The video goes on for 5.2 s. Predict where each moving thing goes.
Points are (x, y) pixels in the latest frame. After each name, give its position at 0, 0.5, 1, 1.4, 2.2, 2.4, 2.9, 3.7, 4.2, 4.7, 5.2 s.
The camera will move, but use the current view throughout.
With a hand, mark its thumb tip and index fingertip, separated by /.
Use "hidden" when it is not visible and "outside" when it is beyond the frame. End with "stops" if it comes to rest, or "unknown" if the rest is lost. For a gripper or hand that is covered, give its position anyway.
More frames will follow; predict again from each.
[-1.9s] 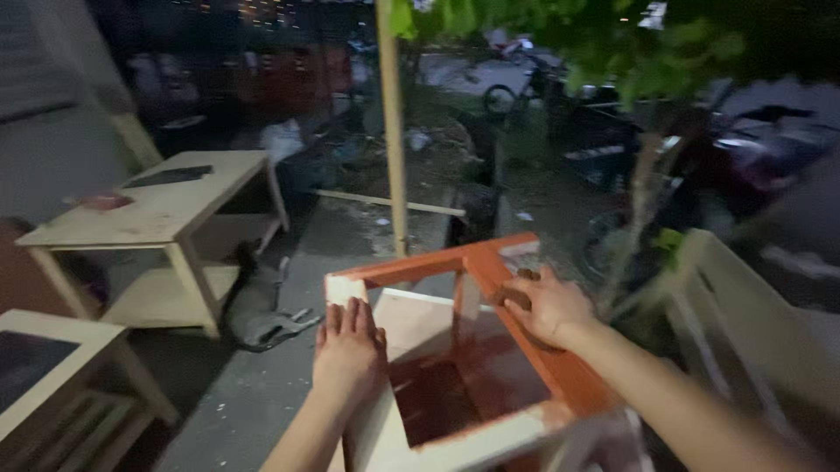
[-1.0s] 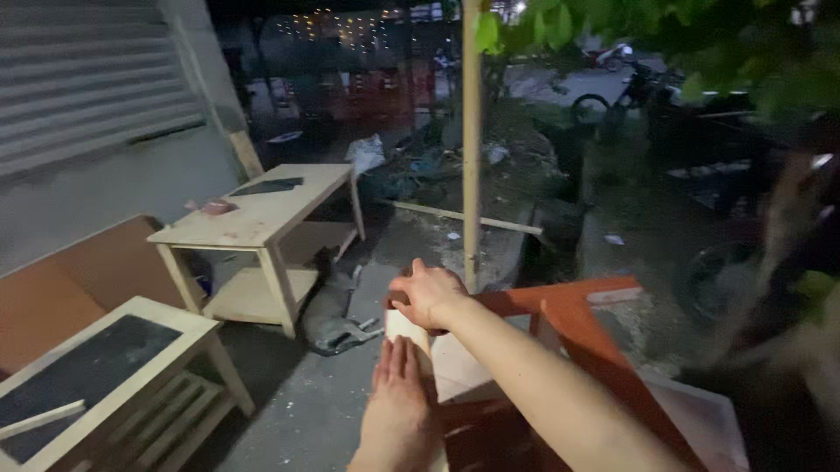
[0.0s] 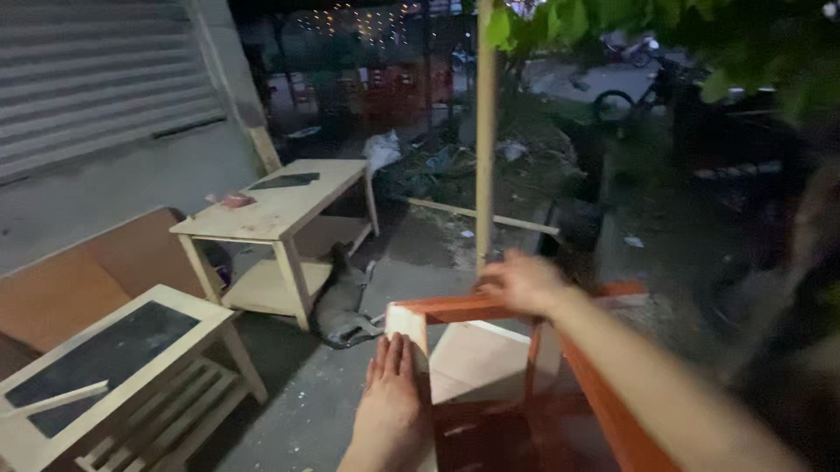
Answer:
brown stain-soaked rag: (499, 275) (401, 301) (406, 364) (382, 301) (388, 358) (377, 306) (386, 325) (392, 290) (425, 386) (397, 316) (400, 322)
left hand: (414, 391)/(400, 343) (414, 378)/(369, 336) (392, 377)/(345, 332) (411, 385)/(354, 348) (410, 409)/(360, 375) (413, 412)/(364, 375) (408, 412)/(359, 374) (417, 402)/(372, 365) (423, 408)/(372, 372) (430, 413)/(381, 376) (412, 401)/(367, 373)
right hand: (485, 292)/(484, 280) (397, 315)/(390, 305) (418, 390)/(393, 373) (372, 311)/(369, 307) (384, 376)/(384, 351) (365, 316)/(374, 294) (377, 343)/(385, 323) (384, 299)/(394, 282) (428, 408)/(425, 374) (390, 329)/(400, 313) (390, 336)/(399, 319)

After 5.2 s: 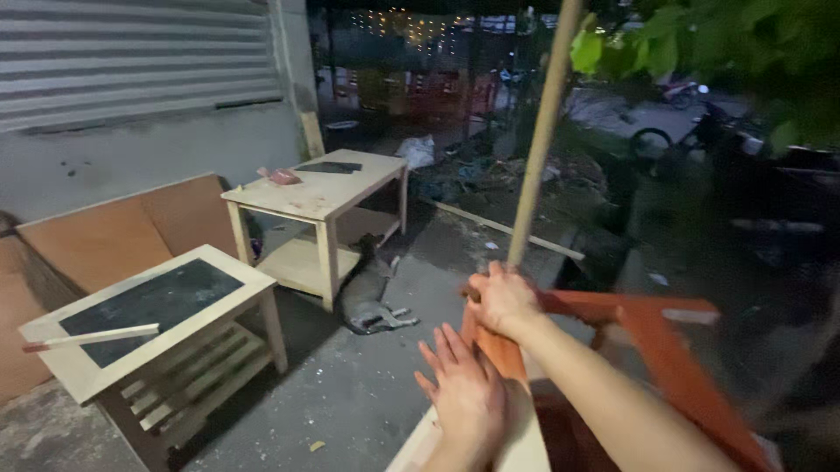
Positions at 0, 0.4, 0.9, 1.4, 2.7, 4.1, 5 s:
brown stain-soaked rag: (478, 291) (502, 365) (476, 285) (479, 317) (488, 288) (486, 332) (494, 387)
left hand: (486, 360)/(444, 330) (504, 398)/(458, 362) (510, 413)/(459, 363) (506, 410)/(454, 358) (537, 307)/(519, 289) (513, 343)/(495, 319) (528, 401)/(504, 376)
right hand: (467, 302)/(475, 289) (502, 397)/(488, 348) (465, 293)/(474, 281) (472, 332)/(476, 318) (624, 439)/(638, 372) (607, 461)/(607, 406) (597, 465)/(608, 382)

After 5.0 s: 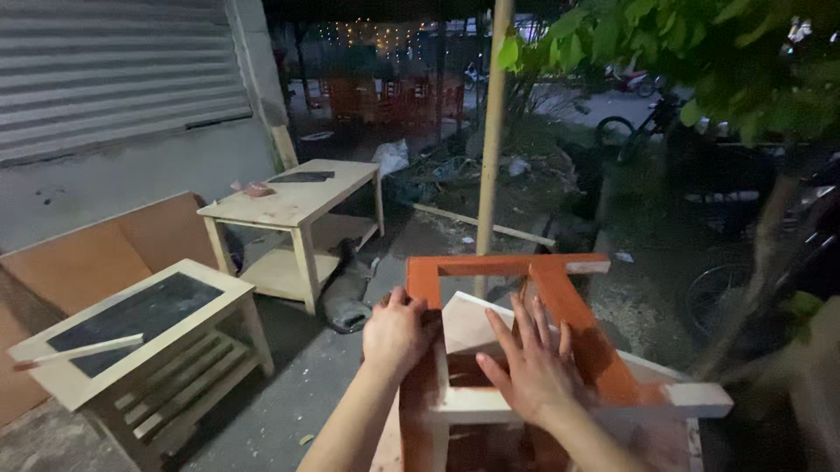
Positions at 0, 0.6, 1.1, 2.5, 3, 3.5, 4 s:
brown stain-soaked rag: (415, 319) (413, 336) (420, 297) (410, 290) (416, 254) (405, 316) (400, 332)
left hand: (437, 324)/(422, 311) (438, 380)/(444, 365) (443, 312)/(441, 301) (440, 301)/(433, 283) (440, 253)/(433, 246) (440, 334)/(431, 320) (419, 339)/(411, 325)
right hand: (481, 358)/(489, 305) (487, 351)/(500, 308) (483, 364)/(490, 315) (473, 372)/(482, 324) (493, 372)/(508, 333) (482, 358)/(498, 314) (469, 366)/(481, 321)

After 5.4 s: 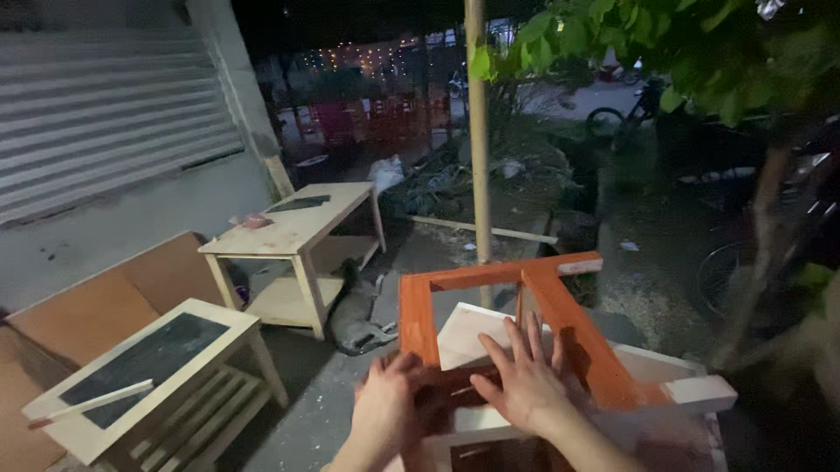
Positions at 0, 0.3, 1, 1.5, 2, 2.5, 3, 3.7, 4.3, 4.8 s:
brown stain-soaked rag: (409, 380) (413, 309) (413, 274) (411, 330) (401, 404) (404, 319) (405, 274) (411, 341) (436, 378) (422, 329)
left hand: (436, 403)/(440, 382) (431, 320)/(429, 310) (437, 271)/(431, 265) (444, 335)/(436, 326) (451, 420)/(440, 404) (435, 328)/(427, 317) (435, 277)/(427, 268) (445, 348)/(435, 333) (475, 434)/(478, 353) (453, 334)/(437, 319)
right hand: (476, 381)/(486, 336) (481, 390)/(490, 344) (506, 390)/(519, 340) (496, 371)/(510, 326) (482, 363)/(493, 322) (478, 381)/(482, 335) (495, 398)/(503, 348) (493, 365)/(506, 321) (510, 375)/(491, 318) (487, 371)/(496, 331)

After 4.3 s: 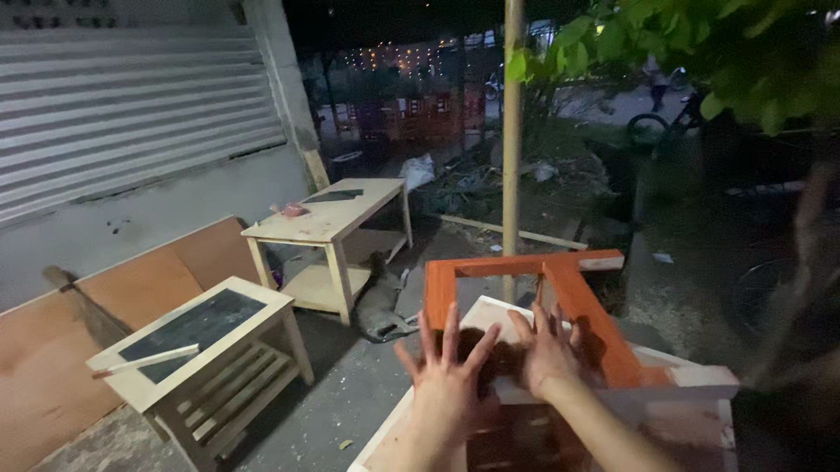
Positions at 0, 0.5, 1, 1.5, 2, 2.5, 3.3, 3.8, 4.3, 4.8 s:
brown stain-soaked rag: (462, 351) (450, 313) (445, 260) (452, 284) (452, 366) (451, 319) (451, 262) (456, 318) (464, 370) (466, 356)
left hand: (493, 401)/(500, 333) (477, 319)/(464, 306) (464, 262)/(455, 254) (471, 290)/(463, 276) (480, 386)/(463, 361) (473, 331)/(460, 308) (470, 266)/(459, 258) (475, 324)/(464, 307) (484, 385)/(470, 357) (458, 358)/(430, 319)
right hand: (527, 362)/(513, 310) (506, 354)/(517, 321) (521, 371)/(534, 343) (523, 356)/(537, 327) (513, 343)/(528, 311) (507, 354)/(517, 322) (529, 364)/(546, 331) (525, 336)/(543, 296) (517, 348)/(504, 323) (518, 394)/(474, 339)

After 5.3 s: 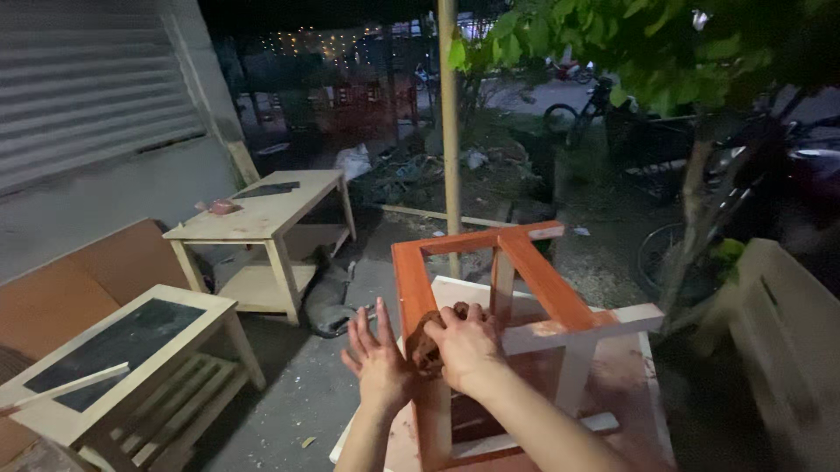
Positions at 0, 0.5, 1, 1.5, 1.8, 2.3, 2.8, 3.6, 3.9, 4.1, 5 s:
brown stain-soaked rag: (438, 336) (565, 312) (462, 341) (634, 320) (565, 324) (549, 326) (575, 323) (618, 315) (504, 338) (459, 340) (459, 347)
left hand: (430, 362)/(377, 302) (456, 376)/(400, 292) (430, 357)/(438, 311) (445, 382)/(461, 327) (443, 383)/(451, 328) (445, 387)/(456, 329) (445, 390)/(457, 329) (448, 387)/(460, 329) (447, 372)/(411, 291) (434, 360)/(399, 293) (438, 354)/(441, 301)
right hand: (453, 371)/(436, 336) (557, 352)/(556, 307) (468, 386)/(446, 330) (618, 350)/(631, 300) (520, 331)/(540, 297) (519, 349)/(524, 326) (541, 329)/(563, 313) (607, 346)/(589, 307) (500, 355)/(479, 325) (465, 375)/(438, 349) (454, 385)/(441, 362)

